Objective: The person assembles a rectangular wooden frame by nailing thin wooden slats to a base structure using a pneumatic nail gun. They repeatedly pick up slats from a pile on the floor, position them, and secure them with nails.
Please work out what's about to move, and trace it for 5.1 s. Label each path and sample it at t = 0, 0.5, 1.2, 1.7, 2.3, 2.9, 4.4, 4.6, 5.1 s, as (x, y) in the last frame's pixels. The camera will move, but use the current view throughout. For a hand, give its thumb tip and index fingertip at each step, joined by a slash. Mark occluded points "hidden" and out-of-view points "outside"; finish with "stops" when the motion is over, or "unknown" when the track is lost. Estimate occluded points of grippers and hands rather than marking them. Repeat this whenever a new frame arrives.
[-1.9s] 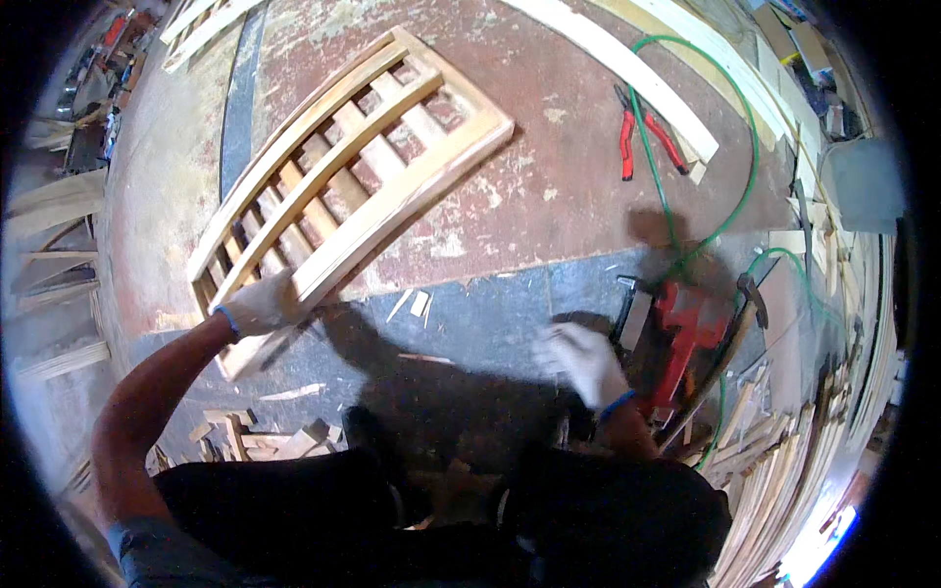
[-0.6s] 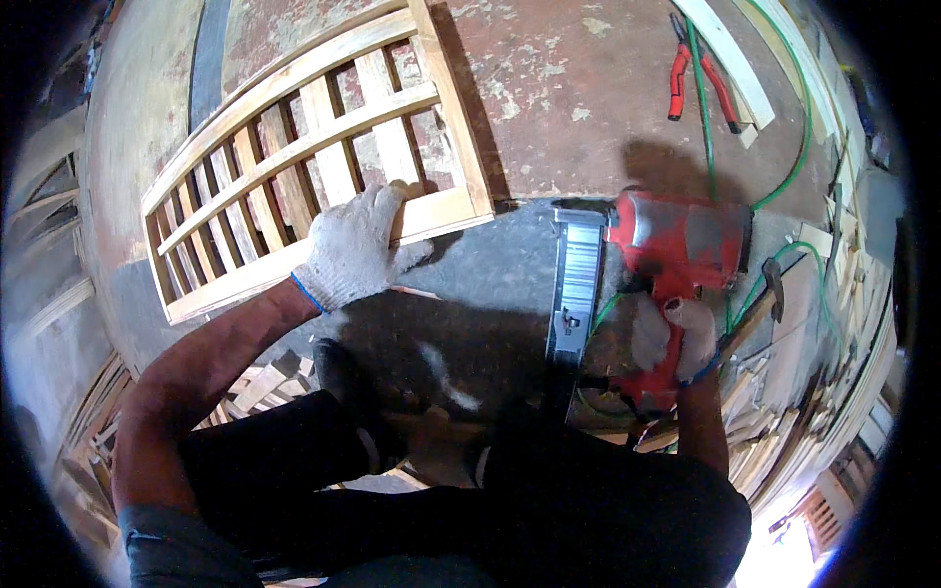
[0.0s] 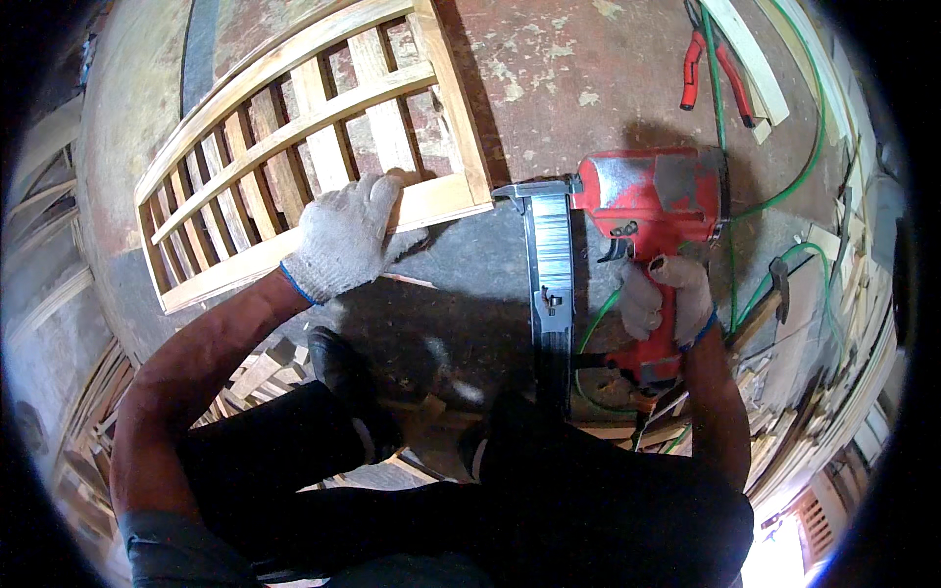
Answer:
slatted wooden frame: (301, 138) (303, 136) (303, 136) (301, 139) (296, 195) (298, 206) (309, 201) stops
red pneumatic nail gun: (626, 243) (626, 233) (622, 217) (622, 217) (631, 239) (632, 243) (603, 150) (599, 148) (597, 156)
left hand: (418, 236)/(394, 177) (414, 240)/(391, 182) (415, 236)/(394, 180) (413, 238)/(394, 184) (411, 320)/(396, 269) (366, 99)/(387, 45) (370, 93)/(376, 48) stops
right hand: (662, 263)/(663, 297) (664, 245)/(665, 286) (663, 234)/(664, 275) (664, 226)/(655, 259) (660, 253)/(656, 288) (657, 260)/(645, 273) (638, 150)/(641, 204) (628, 151)/(636, 203) (623, 153)/(632, 205)

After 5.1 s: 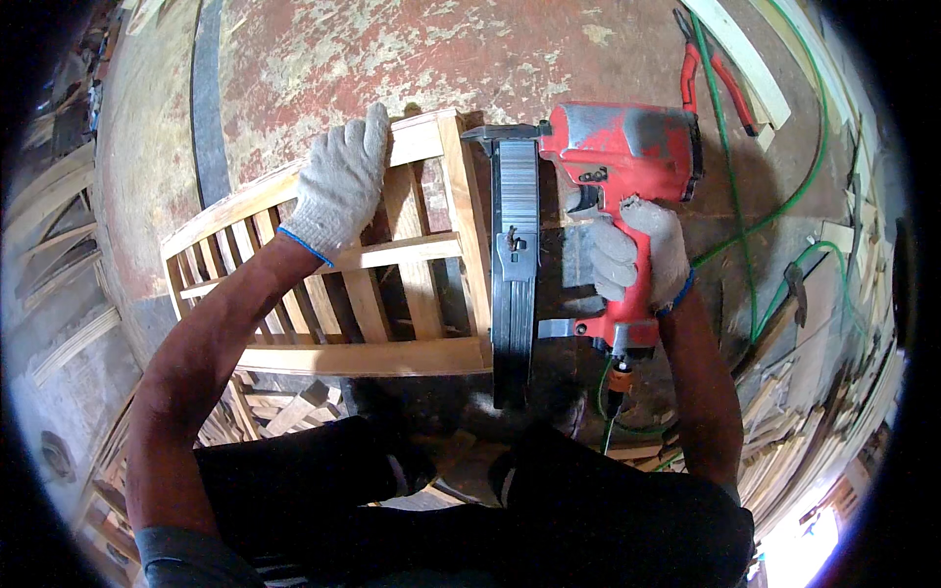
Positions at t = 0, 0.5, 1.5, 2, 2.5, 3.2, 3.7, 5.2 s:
slatted wooden frame: (329, 260) (330, 261) (307, 271) (309, 254) (319, 117) (369, 90) (363, 92) (362, 107)
red pneumatic nail gun: (595, 209) (595, 208) (633, 241) (621, 233) (607, 246) (640, 226) (622, 245) (583, 256)
left hand: (376, 152)/(374, 107) (378, 152)/(376, 110) (273, 282)/(268, 233) (289, 370)/(285, 332) (350, 244)/(312, 222) (370, 226)/(338, 204) (370, 225)/(336, 205) (441, 175)/(393, 166)
right hand: (625, 192)/(636, 245) (622, 197)/(633, 250) (653, 253)/(637, 255) (646, 250)/(624, 253) (617, 257)/(613, 273) (666, 238)/(651, 271) (649, 253)/(633, 286) (614, 266)/(579, 267)

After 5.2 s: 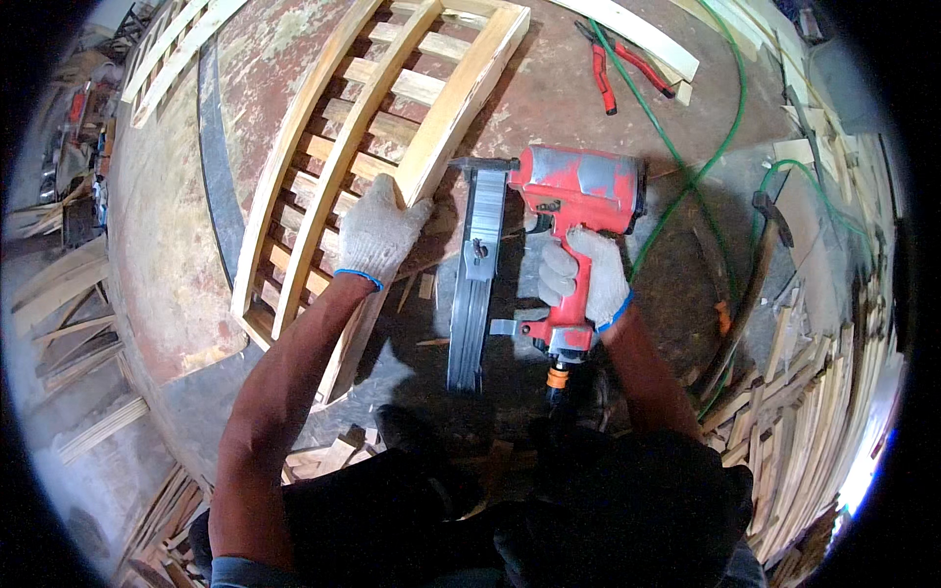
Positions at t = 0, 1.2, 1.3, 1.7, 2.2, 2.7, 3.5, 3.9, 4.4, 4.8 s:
slatted wooden frame: (357, 162) (344, 181) (344, 182) (346, 185) (345, 177) (362, 145) (358, 159) stops
red pneumatic nail gun: (551, 231) (514, 277) (514, 278) (513, 282) (541, 280) (531, 281) (523, 312) (511, 325) (519, 322) (520, 325)
left hand: (428, 203)/(390, 205) (364, 324)/(338, 320) (365, 323)/(339, 320) (367, 321)/(341, 319) (372, 306)/(346, 303) (407, 297)/(375, 290) (424, 206)/(384, 190) (434, 195)/(397, 180) (446, 188)/(407, 183) (446, 186)/(411, 184)
right hand: (578, 230)/(552, 242) (531, 274)/(514, 291) (532, 275)/(525, 297) (532, 278)/(500, 286) (568, 266)/(544, 284) (561, 280)/(515, 278) (550, 312)/(526, 327) (532, 327)/(543, 354) (541, 324)/(552, 351) (540, 327)/(540, 351)

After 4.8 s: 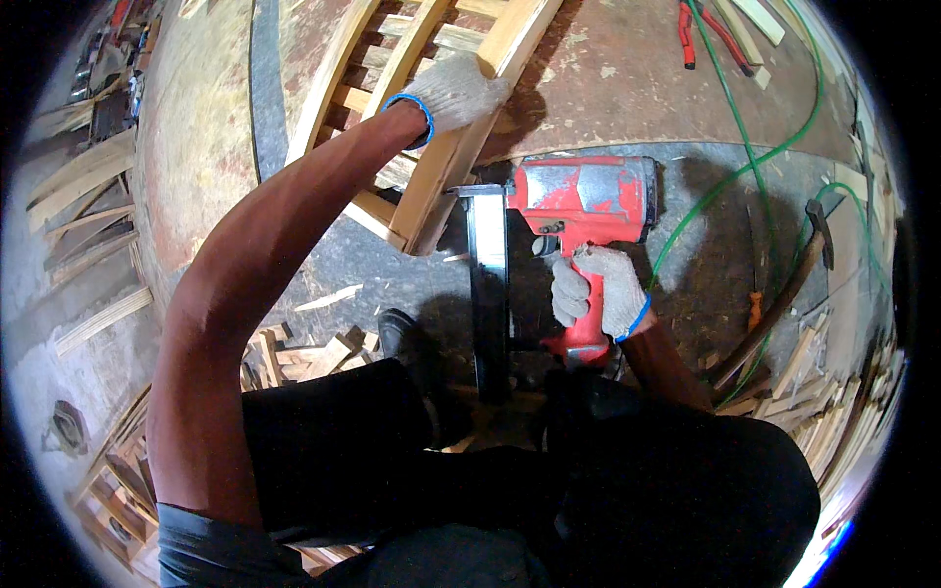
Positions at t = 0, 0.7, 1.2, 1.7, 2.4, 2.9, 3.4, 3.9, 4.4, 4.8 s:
slatted wooden frame: (421, 51) (430, 33) (347, 142) (325, 136) (335, 51) (355, 58) (384, 66) (389, 57) stops
red pneumatic nail gun: (563, 241) (599, 226) (597, 221) (597, 221) (597, 221) (605, 227) (630, 205) (641, 145) (630, 143) (632, 150)
left hand: (510, 88)/(472, 83) (482, 103)/(448, 91) (300, 269)/(294, 253) (265, 254)/(268, 231) (387, 40)/(353, 39) (431, 88)/(390, 62) (428, 151)/(408, 91) (500, 87)/(467, 47) stops
right hand: (582, 252)/(576, 279) (614, 236)/(599, 249) (627, 135)/(649, 142) (497, 98)/(523, 109) (590, 210)/(595, 198) (617, 249)/(614, 246) (638, 219)/(642, 242) (662, 140)/(649, 158) (653, 139)/(650, 170) (653, 140)/(644, 167)

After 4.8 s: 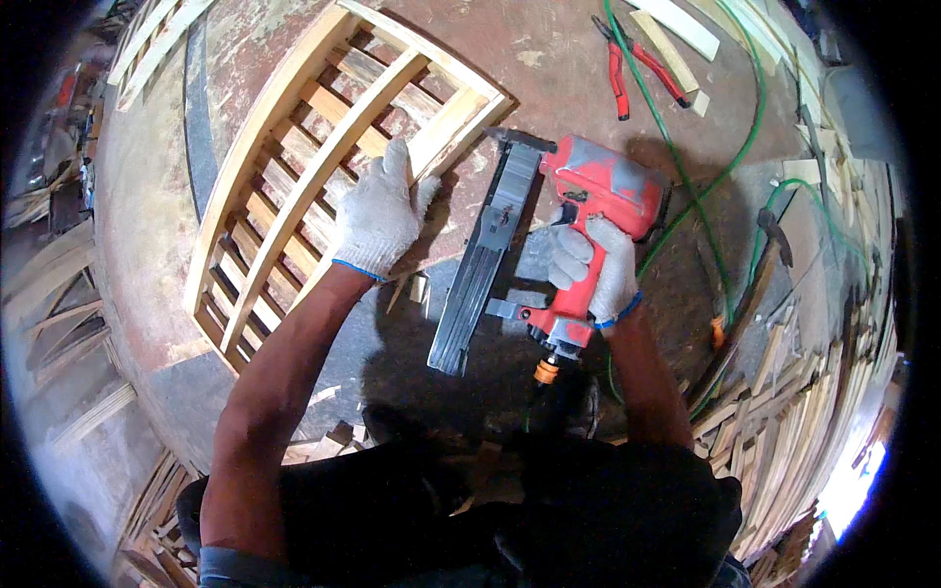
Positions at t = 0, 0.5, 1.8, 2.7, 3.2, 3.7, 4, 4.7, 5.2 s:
slatted wooden frame: (321, 172) (311, 185) (332, 167) (329, 172) (330, 167) (326, 170) (323, 166) (338, 153) (338, 154)
red pneumatic nail gun: (570, 225) (531, 250) (537, 234) (545, 226) (514, 271) (510, 269) (517, 277) stops
left hand: (430, 181)/(393, 148) (364, 264)/(327, 232) (412, 229)/(372, 210) (404, 236)/(364, 225) (378, 311)/(345, 293) (379, 308)/(344, 297) (378, 304)/(344, 291) (399, 319)/(359, 305) (392, 313)/(363, 308)
right hand: (590, 216)/(583, 246) (553, 246)/(539, 264) (562, 227)/(555, 252) (566, 220)/(551, 240) (536, 266)/(541, 302) (532, 260)/(529, 292) (538, 277)/(515, 292) (539, 274)/(507, 282) (541, 281)/(517, 298)

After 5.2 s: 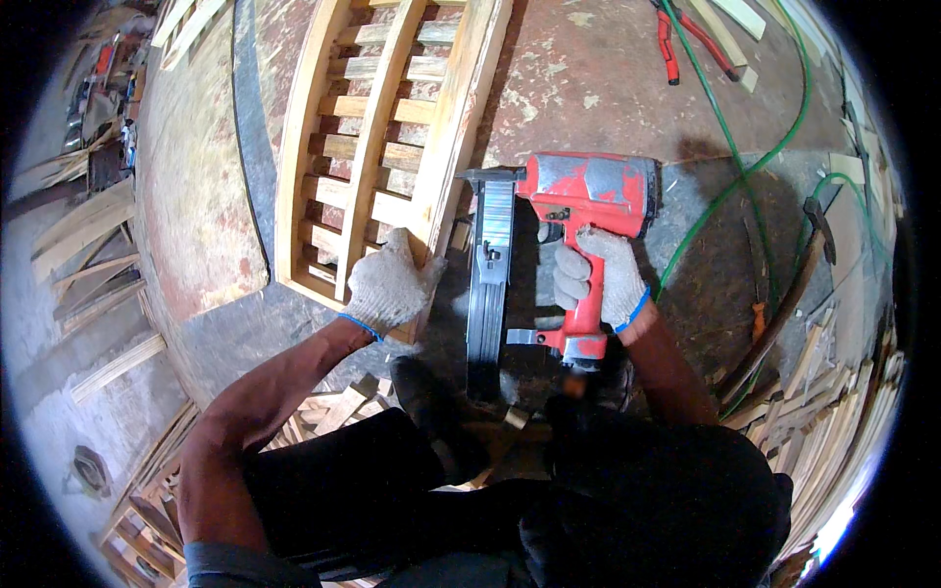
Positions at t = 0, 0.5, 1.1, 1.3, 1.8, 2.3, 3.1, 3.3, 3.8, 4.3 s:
slatted wooden frame: (388, 100) (384, 101) (387, 96) (397, 82) (402, 89) (403, 87) (402, 89) (404, 87) (395, 98) (399, 103)
red pneumatic nail gun: (562, 235) (574, 236) (579, 264) (591, 254) (601, 220) (601, 216) (602, 210) (602, 212) (608, 249) (585, 289)
left hand: (433, 262)/(403, 254) (432, 259)/(399, 254) (469, 122)/(444, 139) (489, 83)/(466, 105) (505, 81)/(458, 80) (507, 81)/(468, 91) (504, 80)/(469, 88) (508, 83)/(470, 86) (501, 80)/(455, 74) (501, 86)/(461, 92)
right hand: (588, 233)/(563, 250) (596, 229)/(562, 236) (606, 268)/(561, 272) (618, 253)/(582, 263) (629, 219)/(598, 231) (627, 214)/(620, 241) (631, 211)/(599, 224) (632, 213)/(595, 225) (635, 247)/(612, 269) (605, 294)/(593, 327)

